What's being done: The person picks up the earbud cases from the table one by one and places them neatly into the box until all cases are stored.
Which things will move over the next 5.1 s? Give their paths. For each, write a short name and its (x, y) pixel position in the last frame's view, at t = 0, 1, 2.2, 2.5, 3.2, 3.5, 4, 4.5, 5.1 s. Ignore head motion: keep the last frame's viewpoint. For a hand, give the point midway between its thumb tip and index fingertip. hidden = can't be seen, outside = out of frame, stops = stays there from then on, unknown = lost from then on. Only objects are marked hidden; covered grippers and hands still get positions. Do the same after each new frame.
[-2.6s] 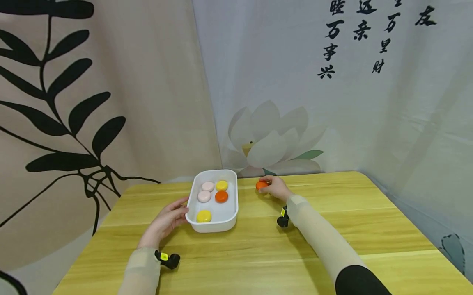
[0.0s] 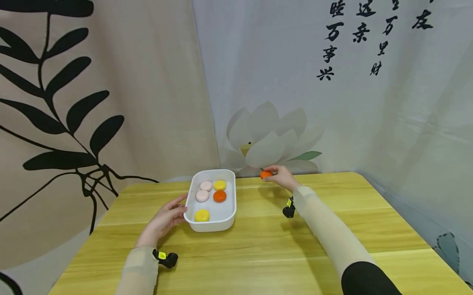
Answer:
round orange earbud case: (266, 175) (264, 171) (257, 170) (254, 168) (245, 171) (240, 174) (237, 178) (235, 179) (230, 184)
right hand: (259, 174) (256, 171) (251, 168) (247, 168) (237, 171) (234, 174) (230, 177) (228, 180) (223, 185)

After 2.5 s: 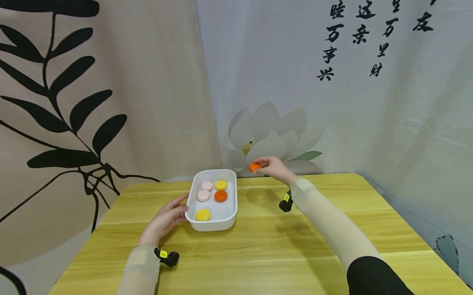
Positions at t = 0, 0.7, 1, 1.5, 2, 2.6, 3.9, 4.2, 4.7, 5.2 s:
round orange earbud case: (255, 167) (246, 170) (242, 173) (239, 176) (237, 178) (232, 183) (220, 197) (218, 202) (219, 205) (222, 214)
right hand: (249, 167) (239, 170) (235, 173) (232, 176) (230, 178) (225, 183) (212, 198) (211, 204) stops

